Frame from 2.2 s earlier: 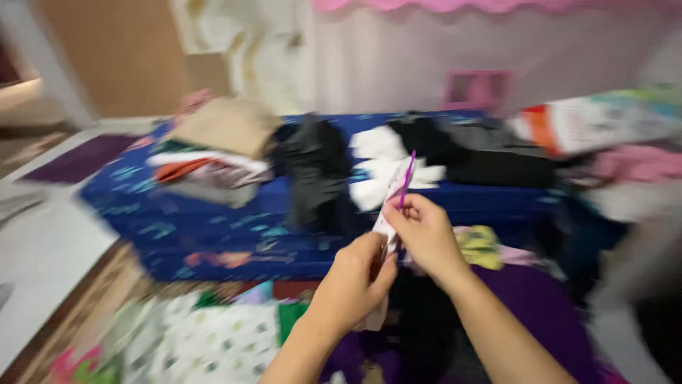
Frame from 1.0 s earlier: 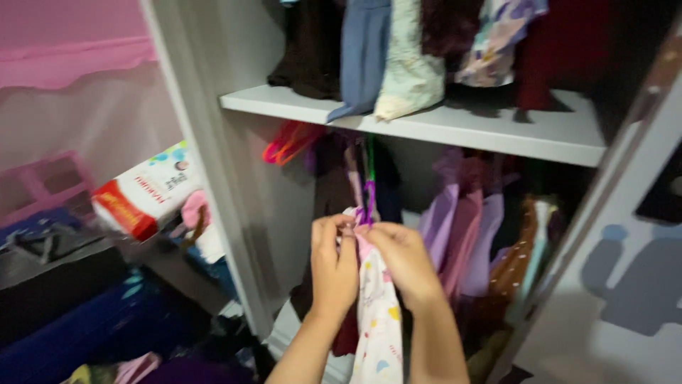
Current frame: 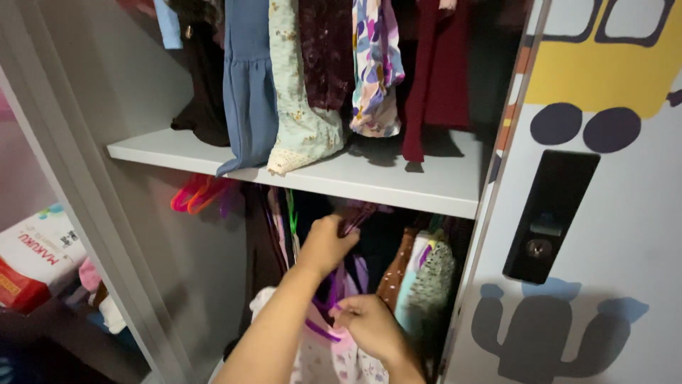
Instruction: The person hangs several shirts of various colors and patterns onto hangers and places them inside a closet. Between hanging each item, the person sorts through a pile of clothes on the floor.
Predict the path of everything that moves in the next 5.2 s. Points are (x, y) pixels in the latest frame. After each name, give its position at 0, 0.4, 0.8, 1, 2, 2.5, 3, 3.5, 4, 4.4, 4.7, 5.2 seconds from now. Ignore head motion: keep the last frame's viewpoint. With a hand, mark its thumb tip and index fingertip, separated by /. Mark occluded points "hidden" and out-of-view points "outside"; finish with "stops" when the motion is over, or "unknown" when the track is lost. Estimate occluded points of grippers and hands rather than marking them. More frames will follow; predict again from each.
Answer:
white colorful-print shirt on purple hanger: (325, 357) (328, 357) (324, 353) (324, 360) (363, 320) (341, 291) (326, 284) (367, 291) (402, 275) hidden hidden hidden
bunch of lilac and pink garments on hangers: (343, 272) (341, 281) (341, 268) (351, 272) (290, 257) (299, 257) (268, 230) (286, 236) (286, 249) (286, 249) hidden hidden
left hand: (356, 233)/(348, 220) (362, 237)/(355, 219) (354, 227)/(353, 217) (365, 235)/(362, 223) (258, 218)/(260, 215) (296, 236)/(294, 208) (303, 256)/(302, 240) (303, 284)/(300, 258) (253, 307)/(256, 287) outside unknown
right hand: (336, 315)/(332, 316) (337, 315)/(338, 311) (344, 319)/(345, 301) (334, 337)/(330, 315) (393, 282)/(393, 272) (360, 189)/(360, 185) (344, 192)/(353, 185) (407, 191)/(408, 189) (346, 255)/(342, 242) (26, 376)/(16, 353) outside unknown

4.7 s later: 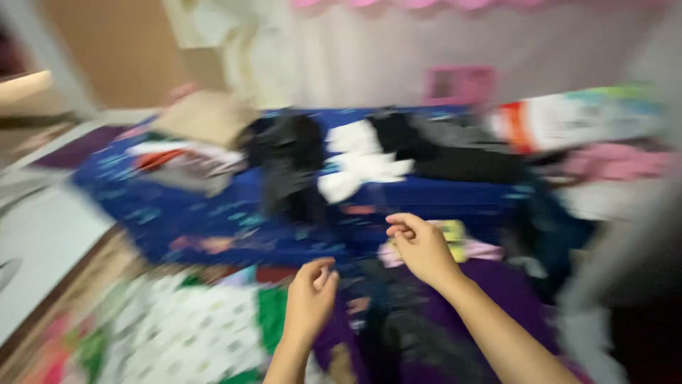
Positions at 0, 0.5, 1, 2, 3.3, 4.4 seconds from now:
white green-print shirt on green hanger: (197, 331) (197, 331) (197, 331) (198, 328) (390, 270) (412, 271)
left hand: (337, 266)/(333, 254) (199, 274)/(198, 270) (120, 372)/(113, 365) (123, 352)/(118, 346) (369, 219)/(377, 190) (385, 222)/(386, 216)
right hand: (398, 229)/(391, 216) (214, 299)/(203, 287) (181, 331)/(174, 326) (218, 340)/(210, 335) (438, 203)/(436, 193) (482, 204)/(480, 202)

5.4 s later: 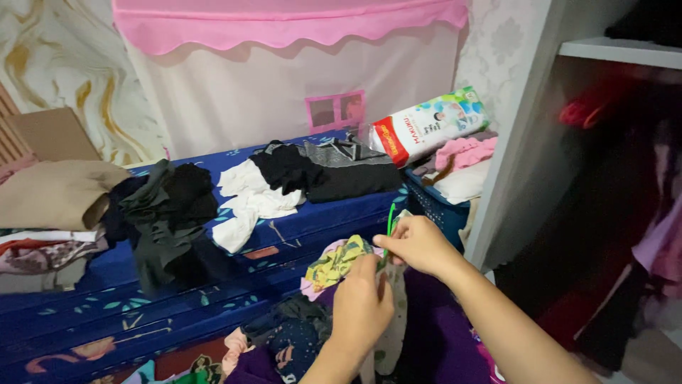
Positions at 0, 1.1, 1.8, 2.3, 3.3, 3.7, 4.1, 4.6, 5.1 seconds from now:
white green-print shirt on green hanger: (392, 315) outside outside outside outside outside outside hidden hidden
left hand: (383, 282)/(377, 262) outside outside outside outside (657, 258)/(659, 243) (504, 252)/(506, 235) (240, 302)/(242, 285) (117, 362)/(116, 349)
right hand: (377, 239)/(393, 251) outside outside outside outside outside (610, 221)/(591, 214) (268, 295)/(264, 290) (157, 364)/(148, 360)

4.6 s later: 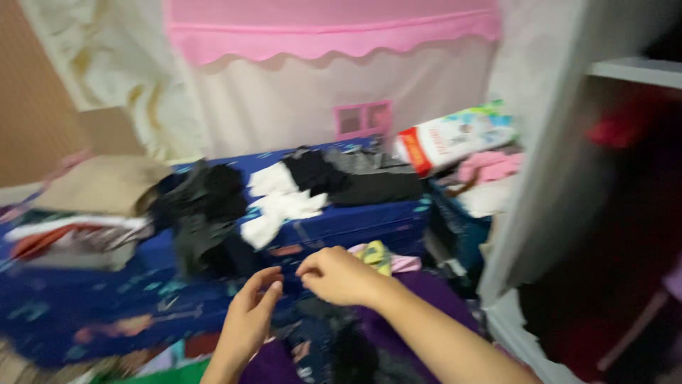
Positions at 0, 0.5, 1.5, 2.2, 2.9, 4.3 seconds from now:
green elephant shirt on pink hanger: (170, 374) (170, 374) (170, 374) outside (73, 381) (336, 281)
left hand: (279, 285)/(281, 270) (172, 325)/(171, 315) outside outside (23, 366)/(35, 334) (287, 219)/(288, 208)
right hand: (306, 279)/(301, 275) (204, 333)/(196, 328) outside outside (132, 289)/(125, 260) (346, 175)/(351, 167)

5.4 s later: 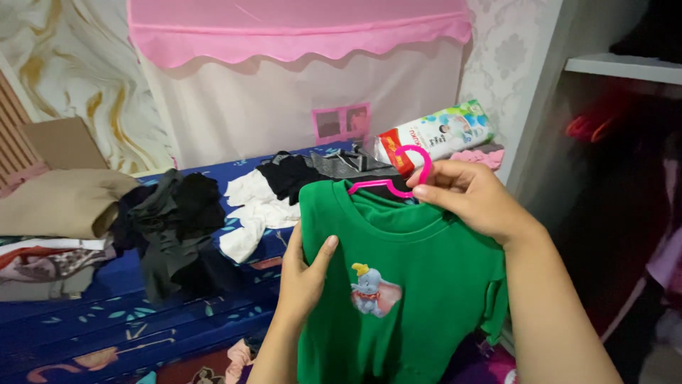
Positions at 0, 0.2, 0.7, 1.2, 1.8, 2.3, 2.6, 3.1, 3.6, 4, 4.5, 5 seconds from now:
green elephant shirt on pink hanger: (400, 288) (426, 286) (645, 326) outside outside outside outside stops
left hand: (336, 240)/(320, 211) (361, 251)/(339, 216) (578, 267)/(571, 235) outside outside outside outside (468, 238)/(470, 224) (131, 383)/(139, 362) outside outside outside
right hand: (419, 192)/(411, 185) (442, 191)/(435, 190) outside outside outside outside outside (484, 228)/(475, 213) (200, 326)/(188, 319) outside outside outside

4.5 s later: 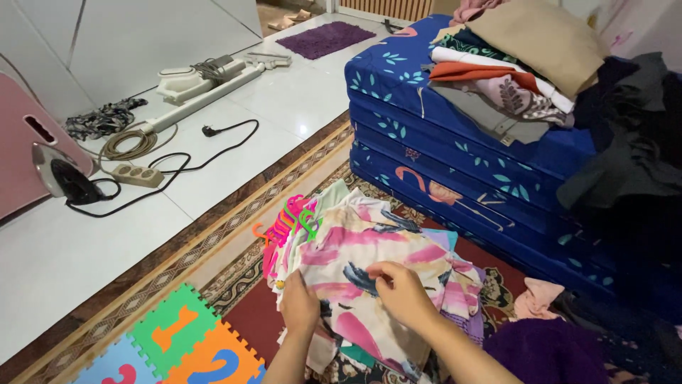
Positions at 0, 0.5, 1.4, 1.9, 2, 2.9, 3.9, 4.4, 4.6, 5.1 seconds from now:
pink brushstroke-print shirt on green hanger: (368, 272) (378, 279) (592, 288) outside outside hidden hidden hidden hidden hidden
left hand: (309, 287)/(297, 271) (319, 278)/(311, 272) (645, 348)/(639, 298) outside outside unknown
right hand: (380, 280)/(370, 270) (392, 291)/(383, 284) (609, 255)/(608, 228) outside outside unknown

